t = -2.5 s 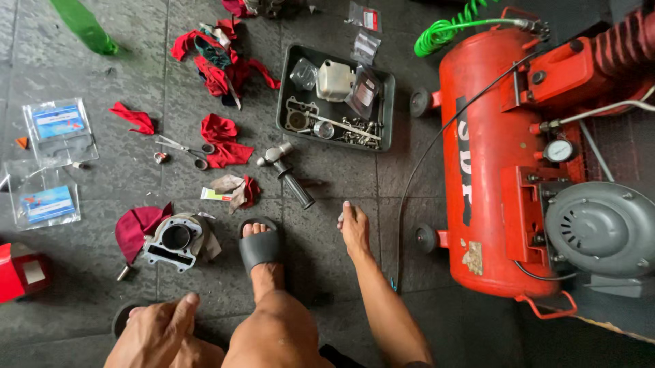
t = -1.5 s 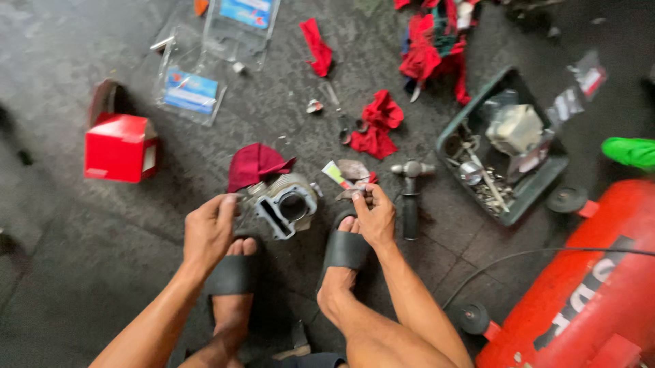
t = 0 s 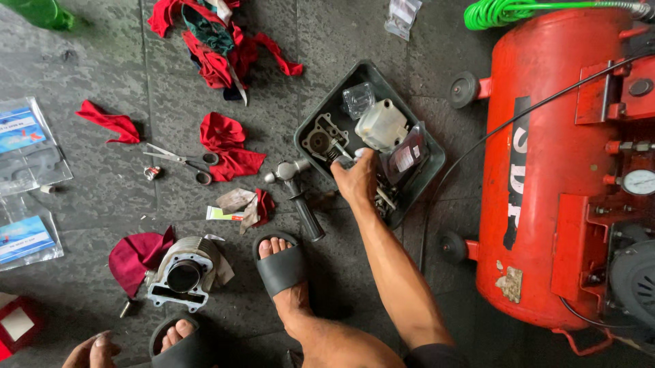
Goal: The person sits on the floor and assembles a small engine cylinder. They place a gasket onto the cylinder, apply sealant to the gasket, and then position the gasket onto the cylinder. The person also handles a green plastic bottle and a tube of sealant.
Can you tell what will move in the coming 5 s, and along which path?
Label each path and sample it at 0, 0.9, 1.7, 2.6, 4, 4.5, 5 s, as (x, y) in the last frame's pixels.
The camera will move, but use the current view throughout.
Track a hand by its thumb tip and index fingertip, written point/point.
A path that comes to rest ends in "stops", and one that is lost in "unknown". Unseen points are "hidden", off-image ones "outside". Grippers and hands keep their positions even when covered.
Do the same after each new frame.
shiny metal piston: (344, 163) (400, 123) stops
left hand: (100, 303)/(108, 305) (100, 313)/(106, 313) (159, 312)/(160, 310) (252, 271)/(261, 268) (210, 254)/(209, 255) stops
right hand: (333, 151)/(361, 140) (338, 167)/(344, 160) (375, 152)/(380, 143) (270, 268)/(265, 260) (231, 244)/(229, 236) (228, 247)/(225, 238) (227, 248)/(224, 239)

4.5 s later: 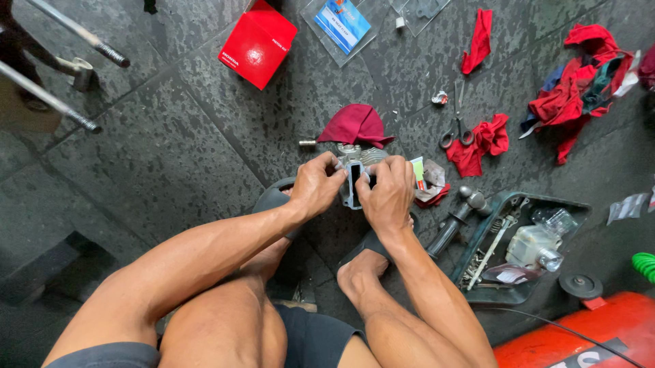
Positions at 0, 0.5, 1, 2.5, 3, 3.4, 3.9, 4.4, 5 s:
grey metal engine cylinder: (359, 174) (360, 173) (364, 170) (363, 178) (366, 180) (372, 181) (378, 183) (371, 179) (371, 178)
small metal dowel pin: hidden hidden hidden hidden hidden (405, 180) (382, 192) (375, 189) (372, 190)
left hand: (348, 167)/(341, 165) (348, 166)/(341, 165) (363, 166)/(362, 158) (365, 163)/(363, 156) (361, 162)/(359, 155) (366, 170)/(357, 149) (359, 167)/(354, 149) (348, 168)/(351, 151) (326, 188)/(349, 153)
right hand: (363, 177)/(371, 171) (362, 177)/(371, 172) (364, 179)/(372, 173) (359, 169)/(374, 164) (357, 171)/(373, 166) (398, 181)/(402, 179) (373, 194)/(381, 181) (370, 192)/(375, 186) (366, 192)/(375, 185)

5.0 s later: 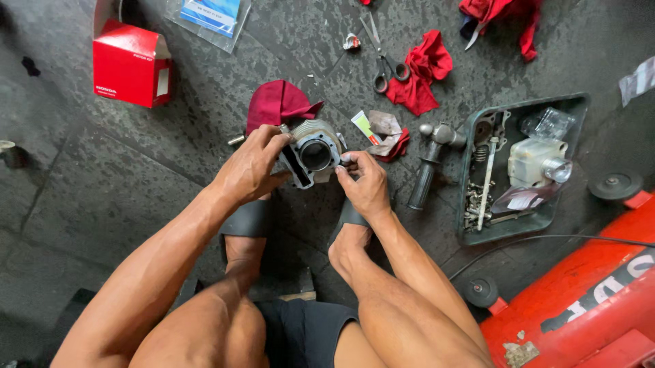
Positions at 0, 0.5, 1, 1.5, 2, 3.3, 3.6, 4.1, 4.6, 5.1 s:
small metal dowel pin: (343, 162) (364, 197) (359, 189) (355, 182) (350, 175) (352, 171) (354, 171) (356, 169) (361, 168) (354, 170)
left hand: (290, 176)/(295, 134) (264, 172)/(260, 112) (214, 142)/(195, 126) (227, 157)/(218, 144) (297, 183)/(293, 173) (330, 157)/(281, 115) (330, 156)/(284, 115) stops
right hand: (337, 166)/(343, 156) (361, 194)/(364, 193) (460, 199)/(464, 199) (482, 196)/(479, 194) (352, 181)/(349, 171) (351, 167)/(354, 169) (353, 166)/(355, 170) (355, 167)/(358, 173) (360, 167)/(363, 173) (353, 166)/(356, 173)

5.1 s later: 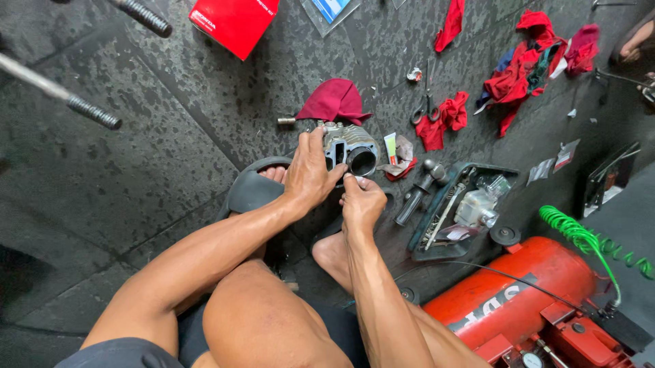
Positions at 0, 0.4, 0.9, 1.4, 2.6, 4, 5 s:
left hand: (351, 160)/(325, 111) (346, 160)/(323, 115) (336, 160)/(314, 121) (343, 161)/(322, 118) (340, 162)/(320, 120) (337, 159)/(317, 118) (260, 121)/(264, 134)
right hand: (349, 172)/(348, 179) (344, 171)/(345, 178) (336, 167)/(334, 173) (343, 172)/(339, 174) (339, 173)/(341, 180) (332, 166)/(334, 173) (444, 203)/(449, 218)

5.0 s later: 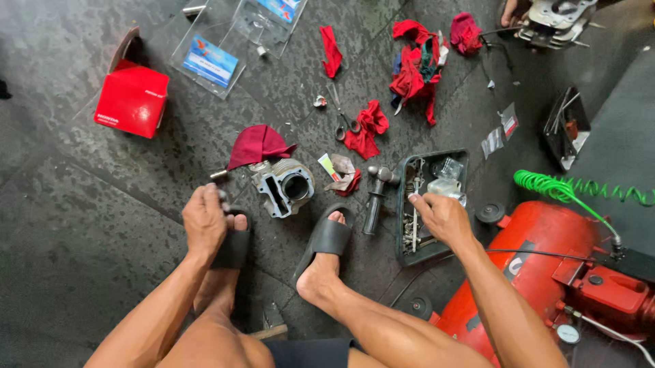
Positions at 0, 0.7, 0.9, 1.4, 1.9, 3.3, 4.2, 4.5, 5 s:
clear gasket packet with blue label: (268, 18) (268, 18) (268, 18) outside outside (309, 9) stops
clear gasket packet with blue label: (209, 59) (209, 59) (209, 59) (209, 59) (209, 59) (339, 280) (324, 200) (329, 182) (335, 175)
flat grey cylinder gasket: hidden hidden hidden hidden hidden (330, 280) (317, 199) (326, 184) hidden
left hand: (212, 181)/(222, 191) (225, 148)/(206, 163) (275, 66)/(260, 34) (276, 39)/(258, 16) (278, 17)/(272, 17) (359, 230)/(345, 240) (305, 152)/(291, 165) (332, 156)/(305, 144) (332, 185)/(321, 185)
right hand: (415, 199)/(427, 211) (348, 169)/(345, 183) (370, 156)/(367, 171) (338, 162)/(339, 175) (317, 149)/(318, 157) (367, 235)/(370, 232) (372, 156)/(375, 135) (335, 187)/(337, 188) (330, 197)/(342, 195)

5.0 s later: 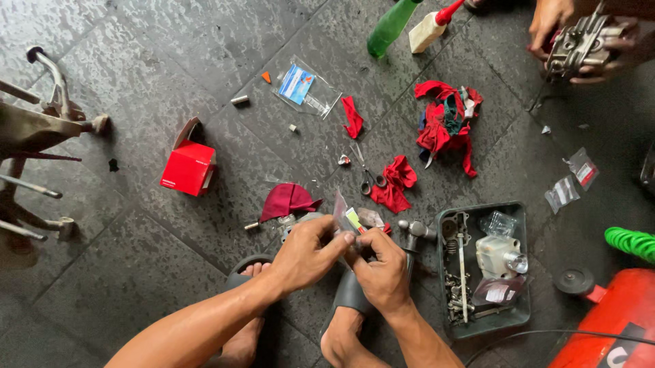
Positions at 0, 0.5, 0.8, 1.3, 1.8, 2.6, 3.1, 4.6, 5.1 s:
clear gasket packet with blue label: (346, 225) (350, 230) (353, 232) (356, 220) (342, 209) (330, 222) (335, 89) hidden hidden
flat grey cylinder gasket: hidden hidden hidden (362, 226) (345, 209) (369, 222) (387, 212) (367, 267) (336, 248)
left hand: (346, 235)/(339, 236) (343, 231)/(334, 239) (347, 235)/(338, 249) (335, 230)/(319, 231) (348, 235)/(335, 233) (312, 194)/(314, 208) (270, 239)/(245, 222) (289, 261)/(257, 228) (311, 234)/(316, 248)
right hand: (346, 248)/(358, 246) (352, 250)/(350, 245) (354, 248)/(355, 246) (384, 234)/(382, 234) (365, 245)/(356, 231) (403, 230)/(399, 222) (416, 236)/(415, 236) (402, 243)/(393, 247) (369, 233)/(351, 239)

